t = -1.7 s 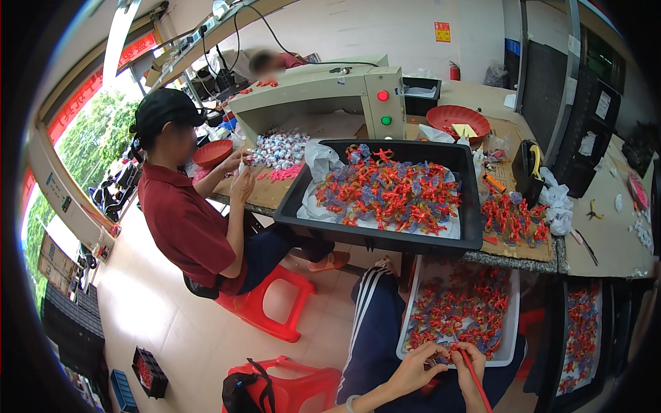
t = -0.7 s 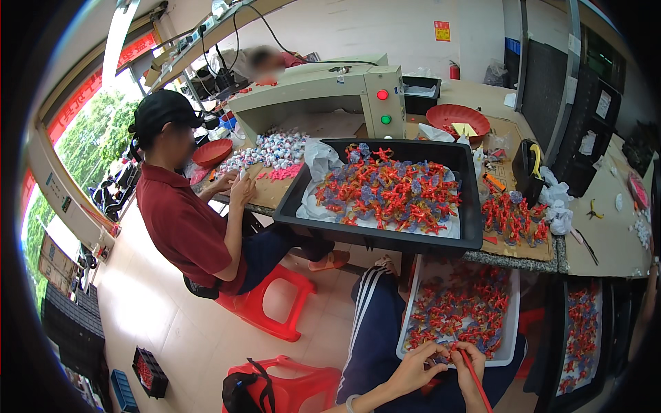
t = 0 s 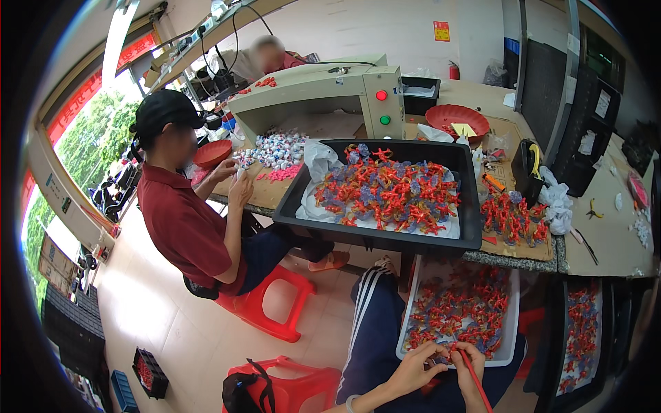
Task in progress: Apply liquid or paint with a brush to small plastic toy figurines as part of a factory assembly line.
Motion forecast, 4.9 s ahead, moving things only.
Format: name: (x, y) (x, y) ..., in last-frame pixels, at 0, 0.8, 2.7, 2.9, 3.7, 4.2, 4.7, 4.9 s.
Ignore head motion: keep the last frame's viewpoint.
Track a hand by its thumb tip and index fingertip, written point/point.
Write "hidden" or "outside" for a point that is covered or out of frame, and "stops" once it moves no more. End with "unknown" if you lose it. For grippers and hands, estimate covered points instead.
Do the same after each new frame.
left hand: (446, 366)/(445, 352) (446, 366)/(446, 353) (444, 366)/(444, 353) (445, 365)/(444, 352) (444, 367)/(443, 353) (444, 367)/(443, 352) (444, 367)/(443, 349) (445, 358)/(438, 332)
right hand: (452, 352)/(453, 347) (452, 352)/(453, 347) (451, 352)/(451, 347) (451, 351)/(452, 346) (449, 352)/(451, 347) (449, 352)/(451, 347) (453, 355)/(455, 345) (467, 342)/(465, 328)

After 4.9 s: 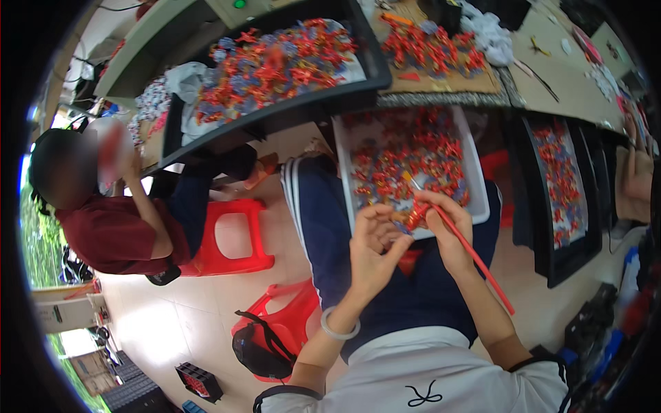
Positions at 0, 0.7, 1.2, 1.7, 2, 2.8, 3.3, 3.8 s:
red-handled paintbrush: (459, 237) (463, 256) (448, 265) (443, 260) (438, 263) (442, 268) (438, 274) (464, 269)
red figurine with blue base: (412, 217) (420, 238) (401, 239) (407, 219) (397, 226) (409, 228) (401, 234) (415, 238)
left hand: (409, 237)/(387, 209) (420, 256)/(406, 231) (401, 254)/(382, 226) (405, 240)/(405, 211) (402, 248)/(403, 211) (410, 247)/(409, 216) (409, 251)/(402, 219) (418, 254)/(409, 236)
right hand: (428, 211)/(419, 194) (429, 230)/(425, 222) (413, 232)/(407, 222) (417, 225)/(415, 213) (410, 229)/(409, 215) (415, 230)/(419, 217) (411, 237)/(415, 223) (431, 235)/(430, 224)

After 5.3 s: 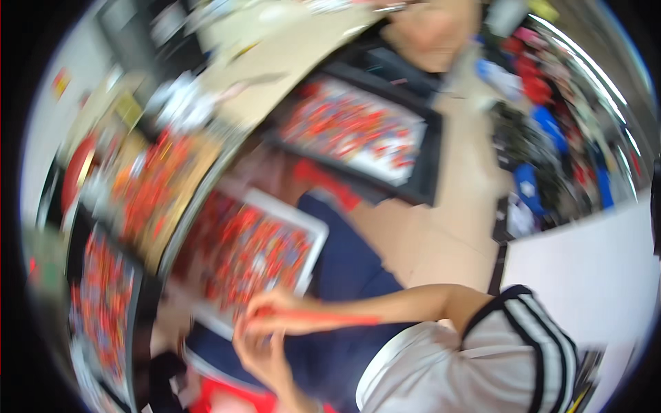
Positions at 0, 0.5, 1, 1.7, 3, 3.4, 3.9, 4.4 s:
red-handled paintbrush: (312, 317) (296, 305) (305, 315) (310, 326) (324, 322) (326, 314) (319, 291) (304, 298)
red figurine with blue base: hidden hidden hidden hidden (259, 325) (267, 329) (274, 315) (272, 322)
left hand: (278, 331)/(241, 317) (270, 315)/(237, 300) (276, 325)/(244, 309) (281, 340)/(248, 327) (273, 333)/(247, 328) (287, 334)/(263, 334) (295, 327)/(270, 320) (288, 329)/(270, 326)
right hand: (253, 329)/(251, 323) (248, 314)/(252, 309) (253, 323)/(258, 317) (261, 341)/(258, 333) (269, 324)/(261, 315) (273, 324)/(262, 316) (272, 310)/(261, 304) (267, 315)/(265, 314)

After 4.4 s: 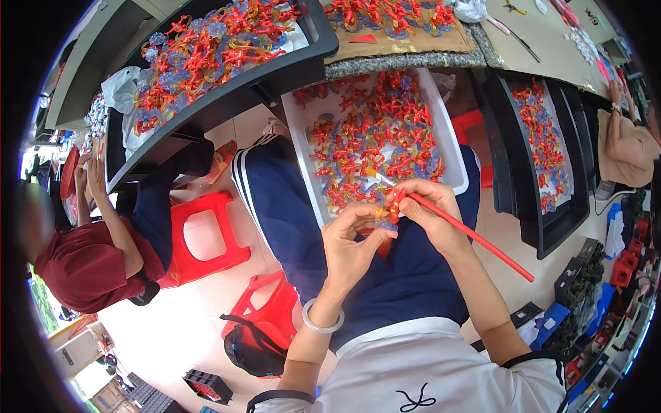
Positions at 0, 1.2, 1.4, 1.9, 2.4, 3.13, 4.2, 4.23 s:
red-handled paintbrush: (448, 219) (458, 221) (457, 224) (439, 230) (433, 233) (426, 242) (467, 216) (476, 210)
red figurine with blue base: (389, 210) (386, 195) (390, 196) (381, 202) (382, 203) (375, 214) (369, 212) (367, 213)
left hand: (393, 228)/(380, 211) (379, 216)/(375, 197) (371, 204)/(364, 182) (366, 197)/(367, 189) (365, 204)/(368, 192) (367, 224)/(334, 189) (355, 204)/(369, 195) (353, 203)/(369, 195)
right hand: (398, 200)/(390, 197) (411, 194)/(407, 176) (412, 195)/(413, 180) (402, 209)/(407, 202) (398, 220)/(412, 221) (400, 232)/(407, 237) (429, 215)/(410, 199) (439, 210)/(415, 194)

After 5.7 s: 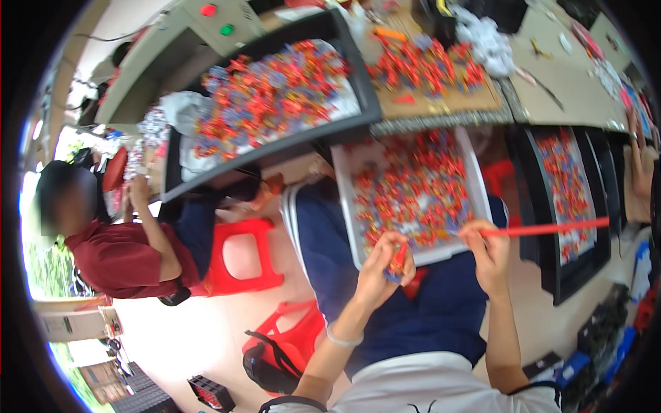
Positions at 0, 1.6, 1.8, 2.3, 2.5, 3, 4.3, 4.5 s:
red-handled paintbrush: (527, 230) (483, 277) (480, 272) (485, 285) (448, 274) (453, 262) (453, 251) (468, 238)
red figurine with blue base: hidden hidden hidden hidden hidden (412, 255) (361, 248) (363, 237)
left hand: (384, 243)/(403, 239) (418, 162)/(412, 143) (404, 160)/(399, 143) (384, 197)/(386, 193) (406, 228)/(408, 220) (422, 278)/(415, 239) (380, 261)/(360, 226) (381, 255)/(360, 218)
right hand: (468, 231)/(463, 236) (487, 254)/(490, 252) (484, 250)/(487, 248) (481, 249)/(483, 245) (420, 246)/(420, 239) (424, 245)/(425, 242) (425, 222)/(418, 217) (437, 223)/(428, 212)

